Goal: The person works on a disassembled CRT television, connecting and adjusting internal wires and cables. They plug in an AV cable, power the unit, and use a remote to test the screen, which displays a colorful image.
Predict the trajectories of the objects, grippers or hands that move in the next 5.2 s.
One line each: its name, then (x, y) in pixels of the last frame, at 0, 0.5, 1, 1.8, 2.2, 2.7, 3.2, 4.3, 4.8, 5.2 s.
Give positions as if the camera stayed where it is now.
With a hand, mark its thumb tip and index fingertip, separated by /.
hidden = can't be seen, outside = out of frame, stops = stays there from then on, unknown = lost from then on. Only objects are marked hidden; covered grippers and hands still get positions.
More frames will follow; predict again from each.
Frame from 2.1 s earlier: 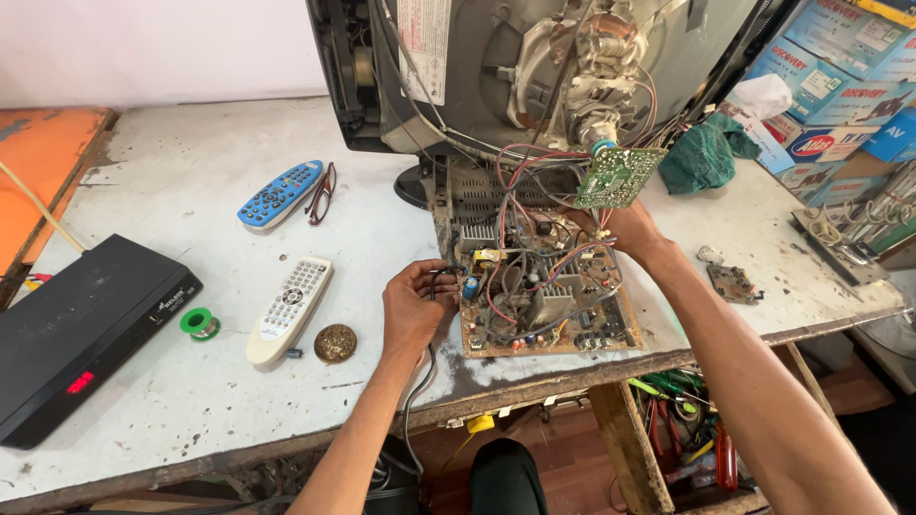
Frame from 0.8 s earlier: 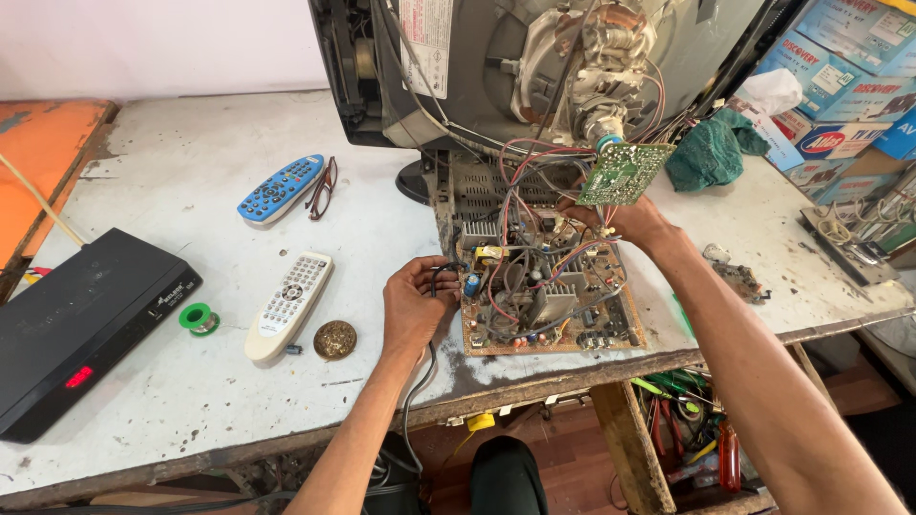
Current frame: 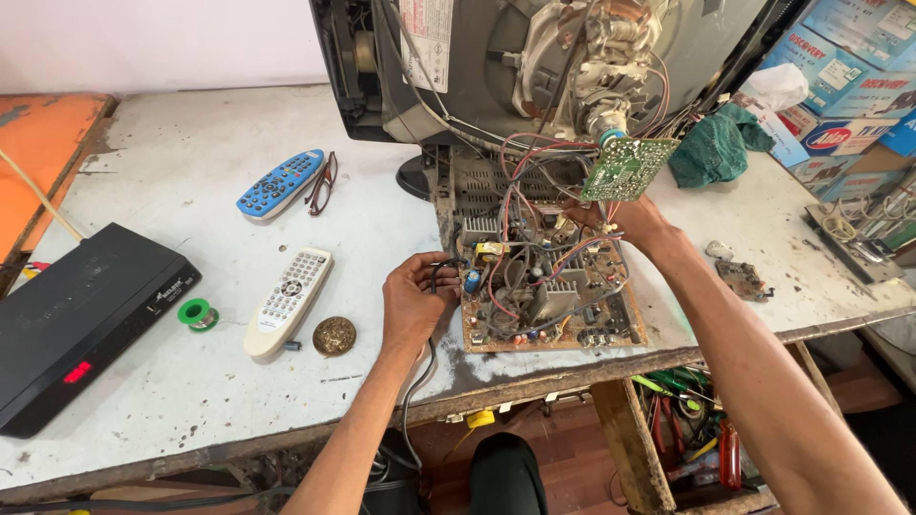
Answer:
brown main circuit board: (551, 285) (551, 285) (551, 285) (551, 285) (551, 285) (551, 285) (551, 285) (548, 281) (549, 274) (543, 246)
black power cord: (424, 373) (423, 374) (422, 374) (421, 375) (422, 376) (421, 375) (420, 374) (443, 288) (423, 266) (419, 237)
thin gray wire: (545, 185) (546, 186) (551, 183) (550, 190) (559, 188) (639, 213) (589, 289) (582, 294) (583, 293) (593, 283)
left hand: (457, 294)/(451, 258) (457, 294)/(451, 258) (455, 292)/(450, 258) (456, 292)/(451, 258) (458, 290)/(450, 257) (458, 284)/(450, 258) (456, 287)/(446, 256) (486, 355)/(459, 315) (486, 351)/(430, 268) (483, 317)/(422, 246)
right hand: (568, 216)/(570, 206) (577, 209)/(574, 204) (582, 216)/(586, 206) (588, 234)/(565, 221) (619, 211)/(616, 216) (655, 239)/(649, 240) (615, 280)/(621, 272) (633, 268)/(640, 266) (636, 263)/(646, 262) (629, 248)/(641, 249)

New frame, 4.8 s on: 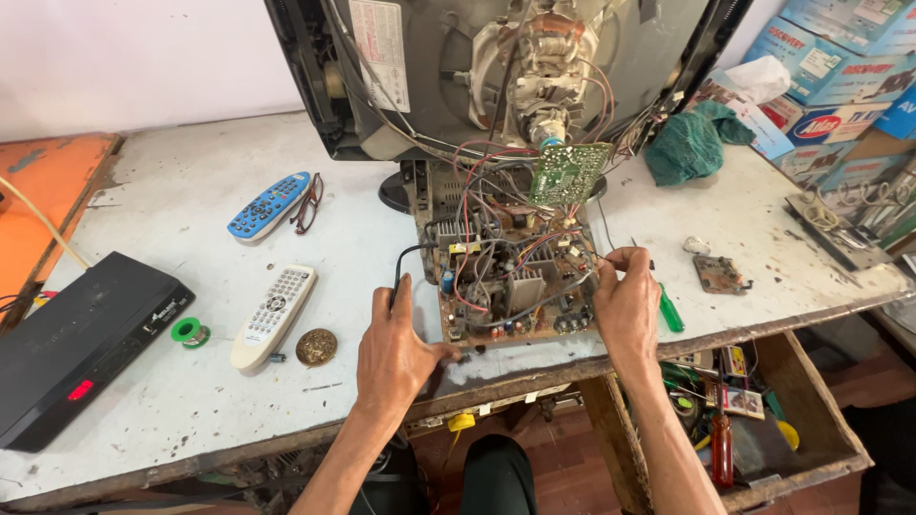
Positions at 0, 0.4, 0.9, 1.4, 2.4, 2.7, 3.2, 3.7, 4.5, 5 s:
brown main circuit board: (520, 278) (512, 250) (510, 242) (514, 249) (508, 246) (510, 247) (507, 247) (510, 245) (508, 234) (502, 232)
black power cord: (396, 276) (392, 247) (392, 238) (386, 315) (407, 299) (393, 311) (384, 372) stops
thin gray wire: (558, 295) (563, 281) (552, 280) (564, 276) (559, 280) (563, 279) (564, 278) (551, 278) stops
left hand: (460, 355)/(404, 278) (457, 323)/(397, 257) (454, 312)/(405, 255) (426, 215)/(421, 212) (444, 179)/(439, 184) (428, 215)/(427, 212) (459, 309)/(414, 233) (455, 312)/(405, 253) (448, 286)/(402, 242) (446, 289)/(407, 236)
right hand: (606, 263)/(617, 261) (598, 248)/(610, 249) (598, 231)/(607, 237) (600, 236)/(609, 238) (594, 238)/(602, 240) (595, 239)/(603, 241) (587, 249)/(598, 241) (567, 269)/(598, 236) (552, 274)/(594, 214) (560, 246)/(561, 226)

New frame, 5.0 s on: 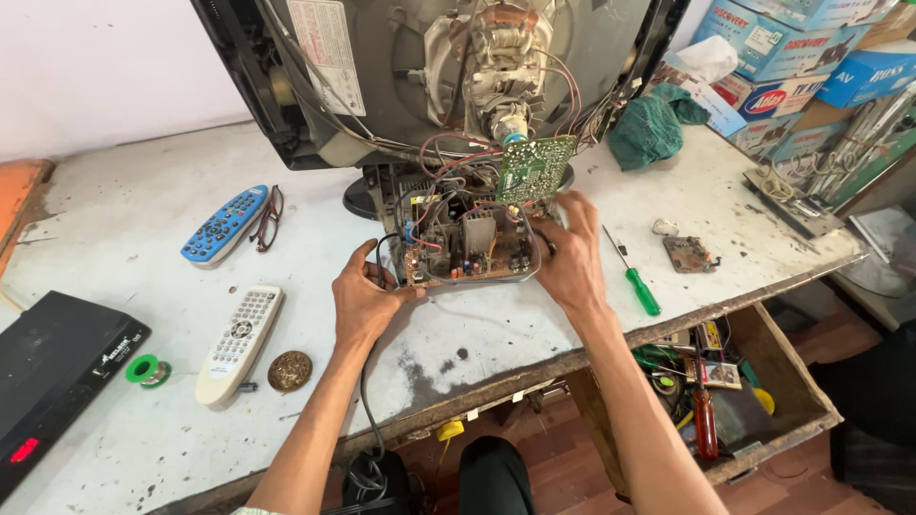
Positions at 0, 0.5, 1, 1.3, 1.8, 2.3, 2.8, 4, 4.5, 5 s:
black power cord: (364, 393) (364, 393) (364, 393) (364, 393) (364, 393) (323, 408) (345, 355) (370, 332) stops
left hand: (422, 295)/(377, 244) (424, 295)/(375, 243) (424, 295)/(376, 245) (424, 295)/(374, 243) (423, 294)/(372, 243) (380, 260)/(373, 245) (389, 227)/(381, 240) (378, 210)/(374, 214) (389, 205)/(381, 207) (383, 207)/(388, 197)
right hand: (532, 241)/(532, 221) (523, 231)/(507, 224) (522, 221)/(507, 202) (523, 221)/(507, 200) (510, 219)/(497, 184) (553, 251)/(551, 238) (565, 287)/(562, 275) (568, 287)/(564, 278) stops

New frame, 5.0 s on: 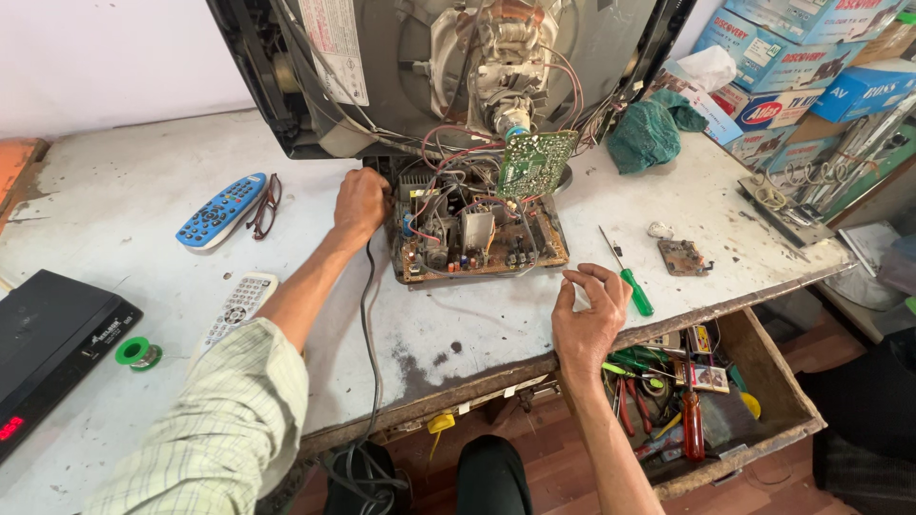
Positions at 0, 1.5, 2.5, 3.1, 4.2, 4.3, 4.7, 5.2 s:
black power cord: (365, 318) (344, 325) (333, 329) (364, 357) stops
left hand: (381, 200)/(387, 190) (372, 195)/(372, 194) (365, 200)/(365, 200) (407, 292)/(381, 239) (409, 279)/(382, 243) stops
right hand: (567, 285)/(564, 277) (569, 287)/(565, 277) (573, 286)/(569, 276) (543, 272)/(578, 258) (548, 263)/(560, 253) (525, 279)/(539, 267) (520, 277)/(533, 284) (519, 250)/(535, 257)

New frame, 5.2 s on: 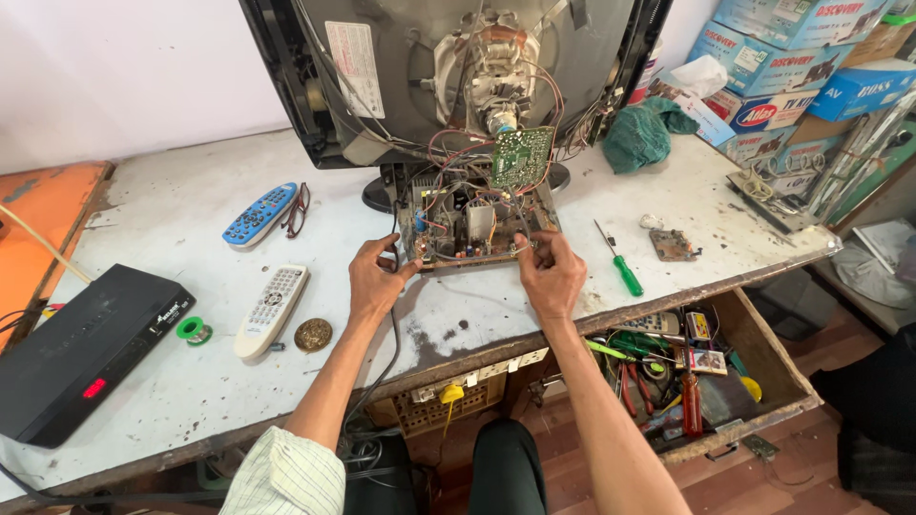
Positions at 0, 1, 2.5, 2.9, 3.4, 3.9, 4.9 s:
AV cable with red, white and yellow plugs: hidden (216, 493) outside outside outside (478, 401) (520, 315)
left hand: (420, 265)/(397, 236) (419, 509)/(433, 478) outside/(407, 504) outside outside (472, 345)/(502, 353) (520, 270)/(507, 262)
right hand: (518, 238)/(532, 245) (544, 364)/(540, 378) (496, 438)/(505, 412) (448, 493)/(453, 461) (438, 450)/(444, 448) (473, 435)/(468, 425) (522, 274)/(533, 273)

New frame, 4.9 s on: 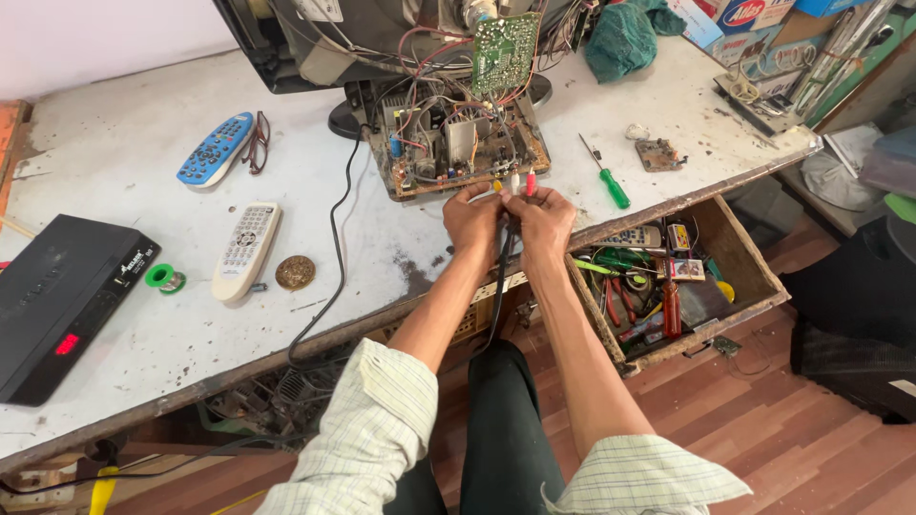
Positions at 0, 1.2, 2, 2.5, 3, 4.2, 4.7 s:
black power cord: (342, 272) (342, 272) (342, 272) (342, 272) (342, 272) (342, 272) (343, 313)
left hand: (505, 192)/(490, 184) (490, 180)/(494, 183) (499, 182)/(487, 190) (500, 181)/(488, 189) (498, 184)/(488, 192) (409, 426)/(409, 402) (453, 455)/(466, 427)
right hand: (507, 194)/(519, 194) (518, 180)/(527, 177) (514, 180)/(517, 179) (521, 175)/(528, 175) (524, 182)/(521, 195) (458, 365)/(454, 368) (498, 358)/(505, 351)

